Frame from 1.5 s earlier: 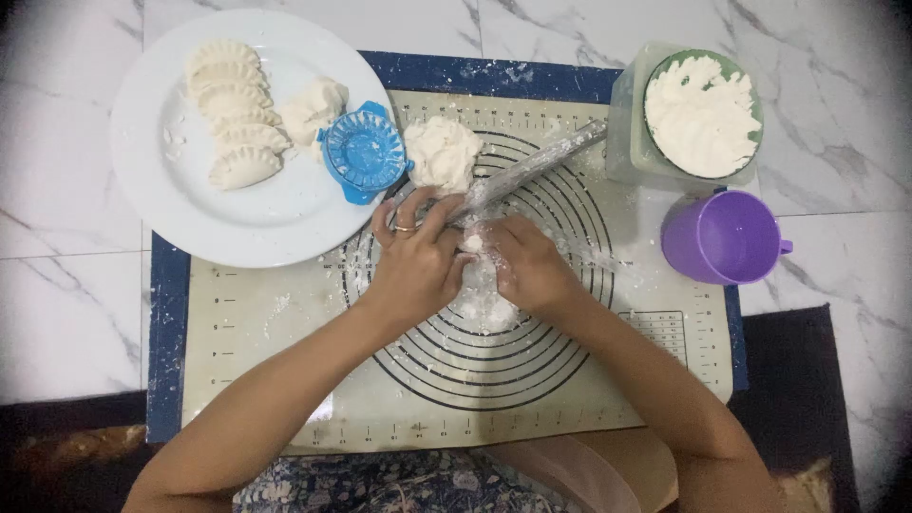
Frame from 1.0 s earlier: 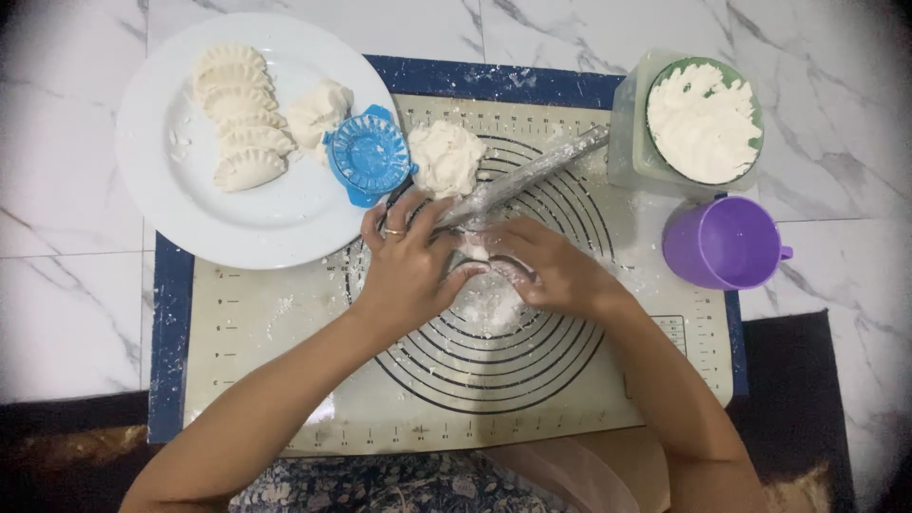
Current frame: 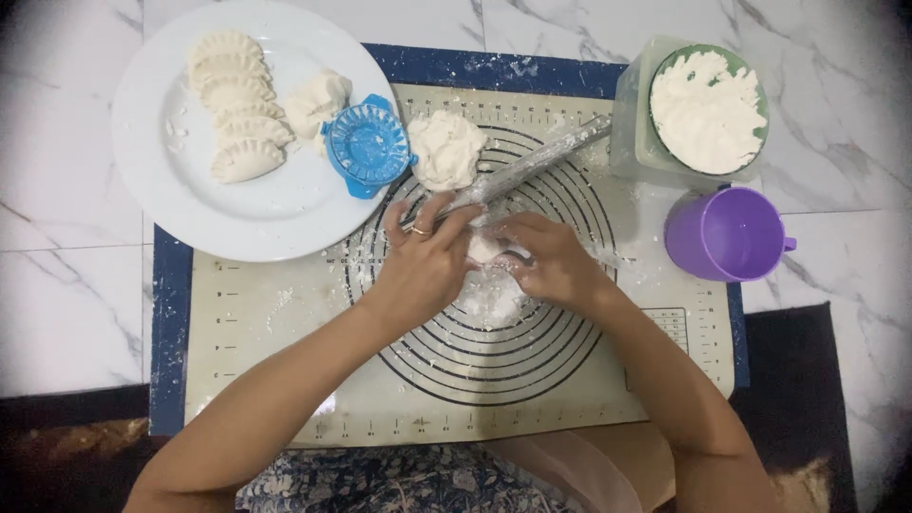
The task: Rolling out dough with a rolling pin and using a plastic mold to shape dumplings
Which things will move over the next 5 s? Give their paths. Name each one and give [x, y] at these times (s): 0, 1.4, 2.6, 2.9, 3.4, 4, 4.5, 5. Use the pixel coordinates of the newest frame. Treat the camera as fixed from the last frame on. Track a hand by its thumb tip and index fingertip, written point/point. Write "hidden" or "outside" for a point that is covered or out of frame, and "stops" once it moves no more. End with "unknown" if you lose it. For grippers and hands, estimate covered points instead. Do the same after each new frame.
right hand: [498, 263]/[493, 242] [499, 251]/[491, 242] [492, 264]/[484, 251] [496, 260]/[485, 247] [522, 271]/[492, 242] [517, 264]/[479, 234] [495, 264]/[482, 240] [496, 253]/[481, 236]

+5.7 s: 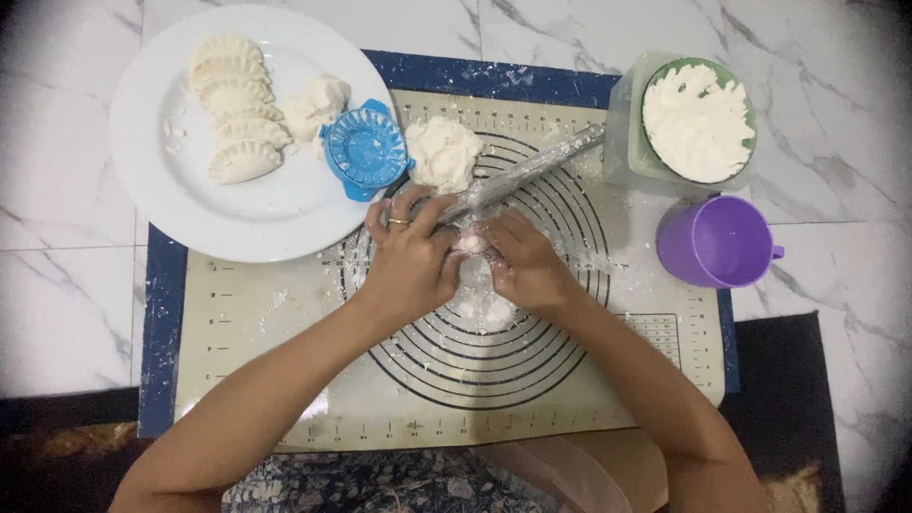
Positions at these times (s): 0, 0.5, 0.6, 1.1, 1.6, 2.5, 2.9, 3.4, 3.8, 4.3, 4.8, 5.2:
right hand: [491, 248]/[471, 235] [499, 241]/[474, 234] [494, 241]/[475, 235] [511, 253]/[490, 242] [492, 260]/[484, 238] [487, 253]/[484, 239] [499, 267]/[484, 246] [502, 264]/[479, 235] [492, 265]/[478, 238] [494, 259]/[475, 236] [495, 251]/[474, 236] [503, 268]/[481, 249]

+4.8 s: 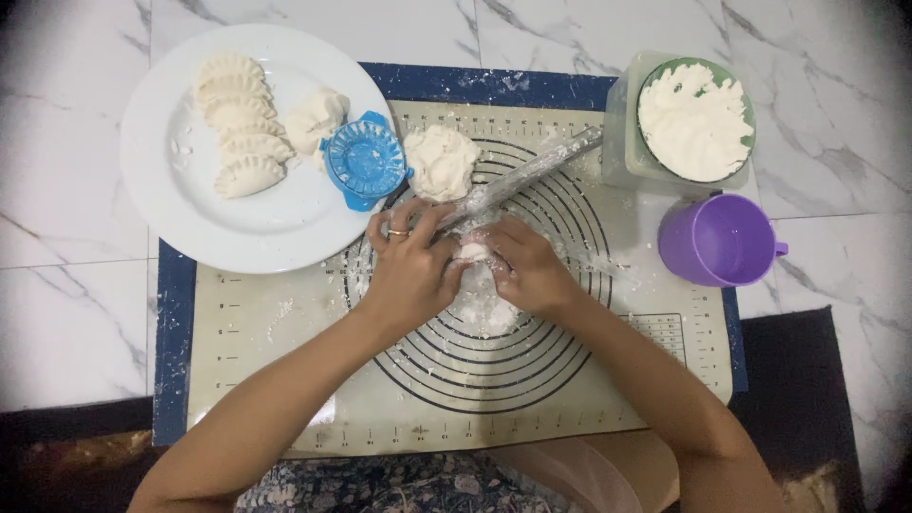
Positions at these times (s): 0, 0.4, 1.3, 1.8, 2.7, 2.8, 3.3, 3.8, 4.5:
right hand: [493, 255]/[471, 241] [501, 271]/[478, 253] [496, 273]/[479, 247] [484, 263]/[479, 237] [513, 263]/[484, 238] [515, 260]/[491, 241] [517, 257]/[487, 241] [502, 264]/[479, 243] [490, 263]/[474, 238]

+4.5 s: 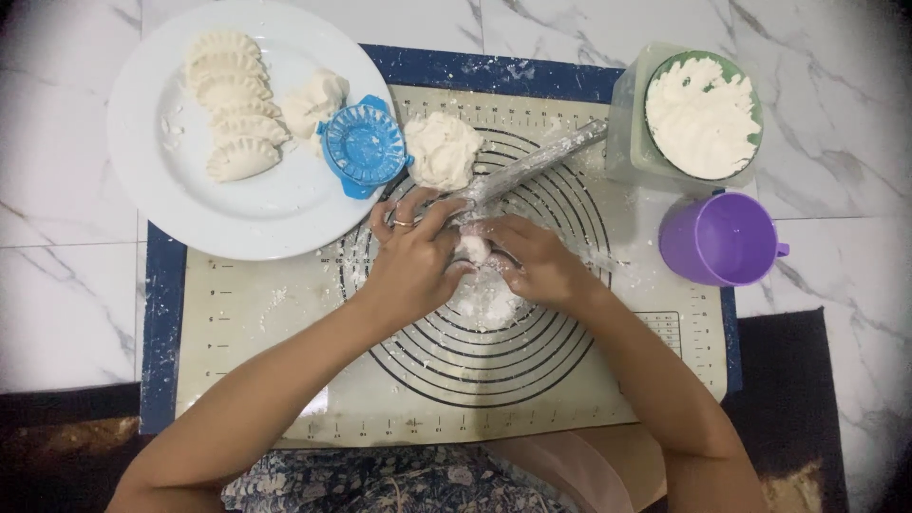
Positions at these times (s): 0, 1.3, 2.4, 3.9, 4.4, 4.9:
left hand: [463, 269]/[453, 240] [459, 253]/[451, 246] [460, 271]/[454, 241] [466, 253]/[453, 242] [473, 254]/[461, 234] [459, 250]/[452, 239]
right hand: [490, 258]/[475, 233] [494, 246]/[477, 230] [492, 270]/[477, 248] [490, 249]/[482, 228] [489, 247]/[494, 225] [487, 247]/[484, 247]

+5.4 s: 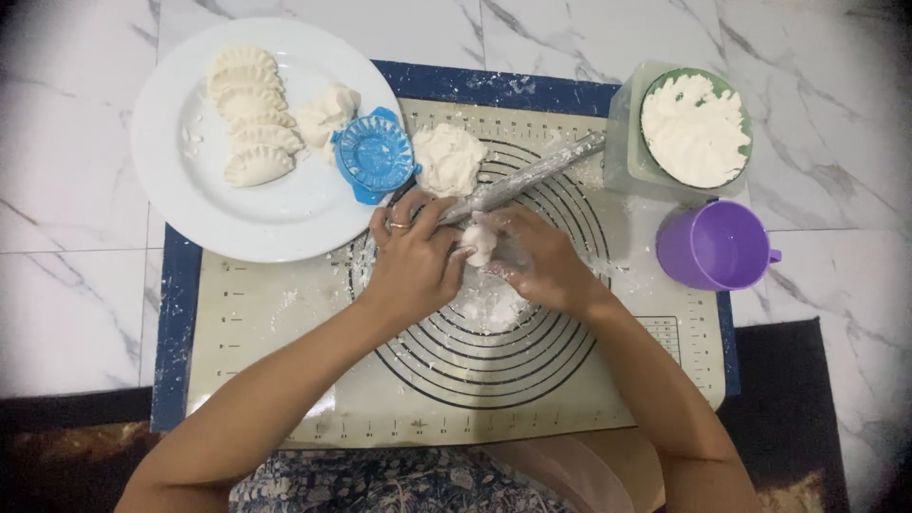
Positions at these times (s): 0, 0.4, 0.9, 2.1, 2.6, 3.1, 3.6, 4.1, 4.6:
left hand: [468, 251]/[456, 241] [478, 279]/[473, 226] [476, 272]/[468, 233] [482, 272]/[475, 232] [479, 269]/[468, 245] [479, 265]/[466, 246] [474, 253]/[463, 226] [473, 265]/[465, 233] [475, 260]/[463, 239]
right hand: [488, 265]/[482, 228] [493, 270]/[489, 226] [492, 259]/[492, 242] [498, 262]/[495, 242] [497, 258]/[494, 254] [496, 250]/[494, 248] [490, 252]/[487, 230] [486, 257]/[490, 236] [487, 257]/[488, 243]

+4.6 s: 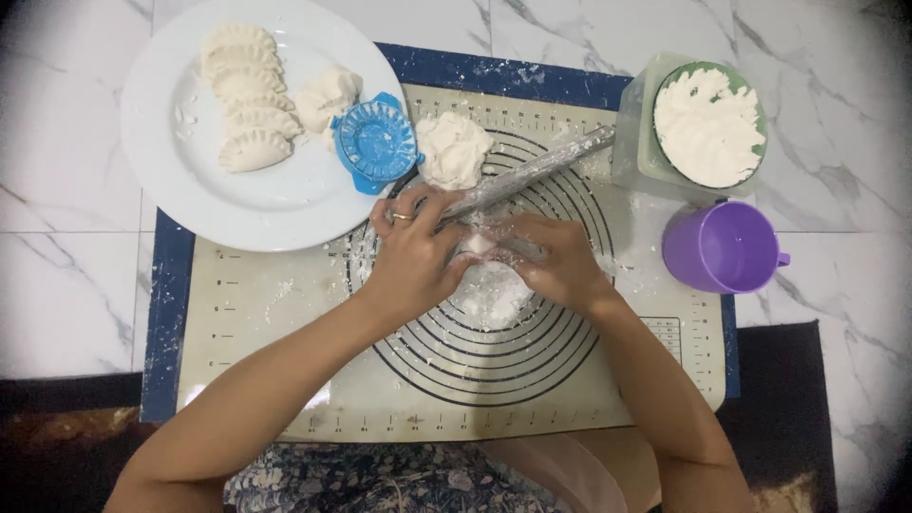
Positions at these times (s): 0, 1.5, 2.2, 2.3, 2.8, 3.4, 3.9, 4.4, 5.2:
left hand: [478, 257]/[467, 235] [482, 265]/[472, 223] [479, 261]/[474, 232] [478, 260]/[471, 233] [479, 263]/[466, 217] [481, 272]/[477, 251] [474, 256]/[470, 234] stops
right hand: [491, 254]/[492, 241] [494, 257]/[491, 228] [491, 247]/[495, 250] [494, 245]/[492, 242] [500, 257]/[491, 225] [506, 258]/[506, 253] [503, 253]/[497, 238] [498, 261]/[499, 251] [495, 260]/[496, 235]

